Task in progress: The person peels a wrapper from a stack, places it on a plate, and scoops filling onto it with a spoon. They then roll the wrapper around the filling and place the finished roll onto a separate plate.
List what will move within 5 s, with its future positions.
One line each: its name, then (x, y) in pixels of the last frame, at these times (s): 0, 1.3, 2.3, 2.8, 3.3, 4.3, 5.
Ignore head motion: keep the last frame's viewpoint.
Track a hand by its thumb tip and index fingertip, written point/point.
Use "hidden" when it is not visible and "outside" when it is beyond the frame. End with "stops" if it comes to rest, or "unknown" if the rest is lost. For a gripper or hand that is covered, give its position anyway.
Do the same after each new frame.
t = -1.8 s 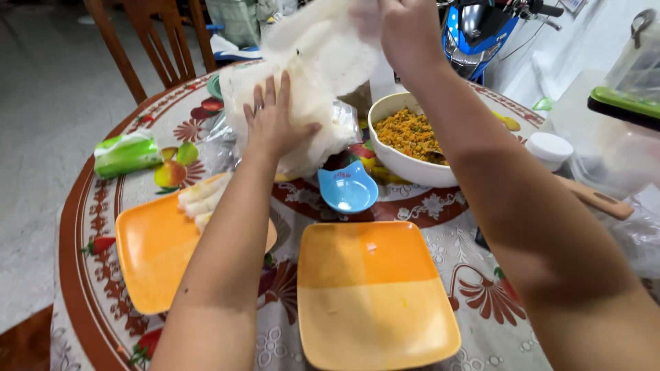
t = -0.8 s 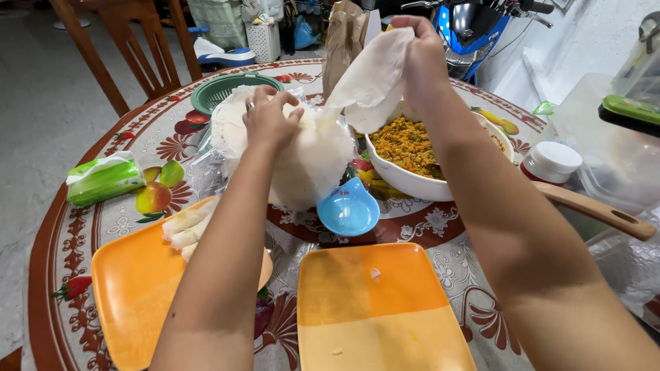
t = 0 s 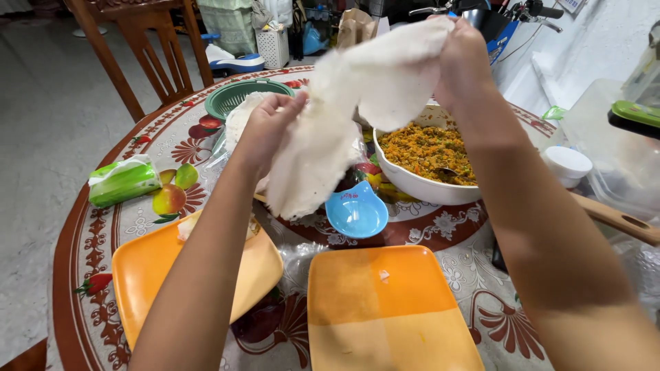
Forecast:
thin white spring roll wrapper: (397, 72) (389, 274) (408, 227) (423, 225) (404, 213) (375, 273) (374, 332)
thin white spring roll wrapper: (309, 153) (352, 243) (295, 168) (296, 102) (288, 124) stops
left hand: (298, 99)/(297, 108) (357, 227)/(355, 203) (265, 123)/(268, 115) (256, 78)/(239, 81) (356, 208)/(354, 216) (376, 245)/(366, 228) outside
right hand: (439, 26)/(427, 19) (382, 195)/(376, 188) (437, 173)/(441, 166) (447, 169)/(453, 152) (463, 146)/(463, 143) (415, 220)/(402, 214) (437, 337)/(422, 313)

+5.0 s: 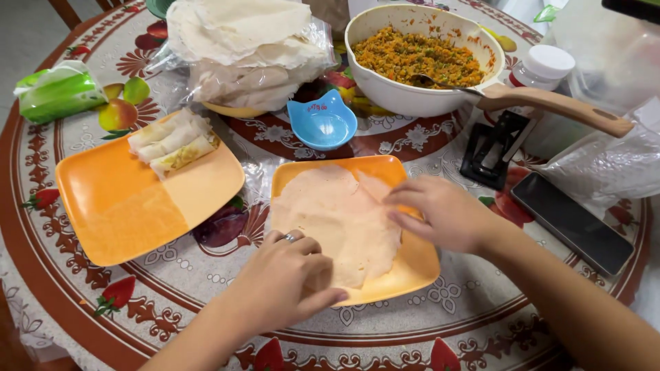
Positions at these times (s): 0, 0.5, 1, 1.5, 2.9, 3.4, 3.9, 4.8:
metal spoon: (445, 86) (445, 86) (445, 86) (445, 86) (445, 86) (445, 86) (445, 86) (438, 50)
left hand: (336, 290)/(320, 278) (352, 252)/(341, 203) (352, 248)/(332, 190) (286, 182)/(280, 155) (282, 193)/(272, 175) (279, 199)/(271, 178) (304, 198)/(297, 165) (308, 193)/(299, 166)
right hand: (394, 228)/(382, 209) (384, 195)/(374, 171) (375, 168)/(364, 156) (332, 141)/(328, 141) (328, 131)/(318, 130) (376, 201)/(369, 198) (417, 111)/(410, 106) (448, 59)/(454, 59)

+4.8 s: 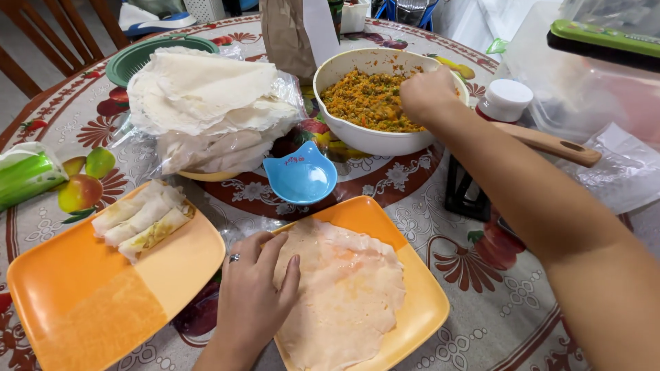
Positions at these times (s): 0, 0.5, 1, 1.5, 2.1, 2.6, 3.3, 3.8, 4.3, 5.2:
metal spoon: (404, 95) (417, 97) (395, 158) (358, 339) (347, 358) (344, 358) (375, 352) (377, 360) (387, 341) (409, 107)
left hand: (294, 263)/(282, 235) (291, 262)/(279, 236) (275, 252)/(261, 226) (342, 339)/(305, 253) (354, 356)/(308, 273) (338, 354)/(302, 271) (327, 342)/(310, 280) (326, 332)/(306, 279) (326, 349)/(308, 298) (329, 320)/(317, 302)
right hand: (415, 103)/(421, 102) (426, 95)/(430, 89) (428, 146)/(430, 143) (411, 326)/(401, 306) (410, 337)/(392, 320) (411, 326)/(395, 312) (443, 333)/(433, 318) (437, 343)/(422, 324) (448, 326)/(435, 309) (439, 93)/(435, 87)

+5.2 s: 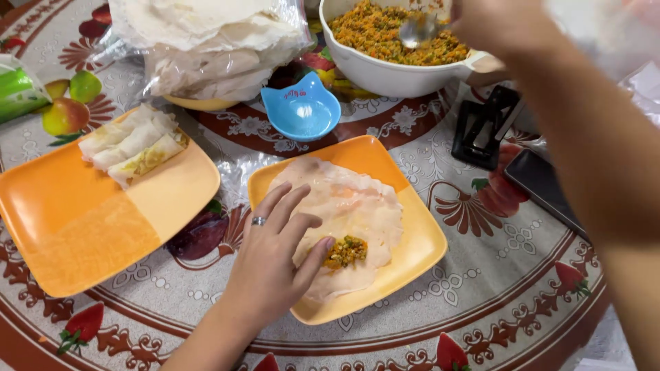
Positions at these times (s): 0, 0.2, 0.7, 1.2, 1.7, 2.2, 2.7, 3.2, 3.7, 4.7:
metal spoon: (428, 29) (410, 53) (438, 38) (433, 46) (404, 138) (382, 235) (385, 222) (387, 218) (426, 51) (439, 70)
left hand: (327, 245)/(316, 228) (326, 244)/(314, 224) (321, 242)/(310, 220) (321, 239)/(309, 220) (312, 236)/(299, 221) (319, 257)/(310, 231) (311, 252)/(305, 231) (300, 255)/(304, 228) (307, 250)/(296, 243) (323, 286)/(320, 276)
right hand: (460, 25)/(457, 18) (431, 36)/(436, 26) (458, 37)/(456, 31) (459, 45)/(455, 39) (447, 146)/(442, 136) (431, 257)/(422, 242) (432, 249)/(427, 236) (436, 234)/(433, 226) (456, 40)/(450, 35) (376, 297)/(375, 287)

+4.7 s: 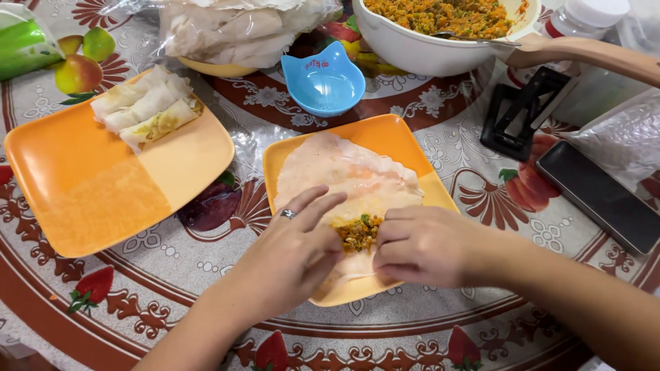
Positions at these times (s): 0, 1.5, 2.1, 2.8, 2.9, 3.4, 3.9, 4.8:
thin white spring roll wrapper: (351, 201) (349, 190) (344, 190) (345, 190) (341, 191) (342, 185) stops
left hand: (332, 265)/(330, 255) (344, 242)/(343, 227) (336, 222)/(331, 224) (312, 220)/(303, 212) (304, 245)/(300, 229) (333, 233)/(331, 214) (341, 232)/(346, 212) (338, 232)/(346, 217)
right hand: (386, 280)/(386, 270) (376, 239)/(364, 219) (370, 221)/(362, 214) (357, 236)/(327, 220) (356, 235)/(324, 223) (353, 228)/(335, 194) (366, 221)/(354, 193) (381, 222)/(369, 204)

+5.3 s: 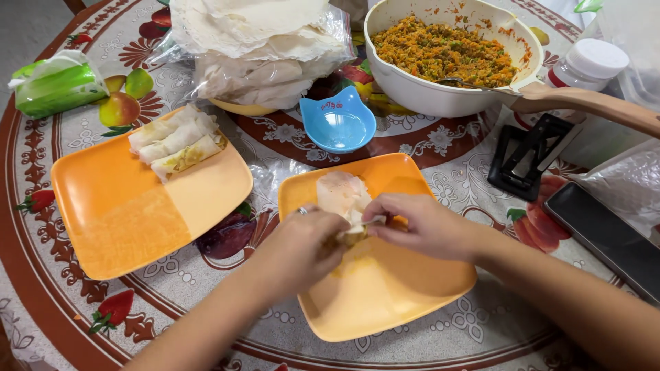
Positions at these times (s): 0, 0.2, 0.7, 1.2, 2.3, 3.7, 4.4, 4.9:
thin white spring roll wrapper: (346, 211) (346, 207) (346, 205) (350, 223) stops
left hand: (341, 253)/(343, 233) (338, 229)/(338, 218) (336, 240)/(339, 223) (336, 259)/(339, 235) (337, 226)/(333, 224) (374, 292)/(353, 243) stops
right hand: (374, 237)/(367, 221) (367, 219)/(364, 215) (374, 230)/(358, 217) (369, 255)/(359, 237) (370, 230)/(367, 221) (362, 208)/(340, 210) (340, 144)/(333, 141) (383, 226)/(356, 217)

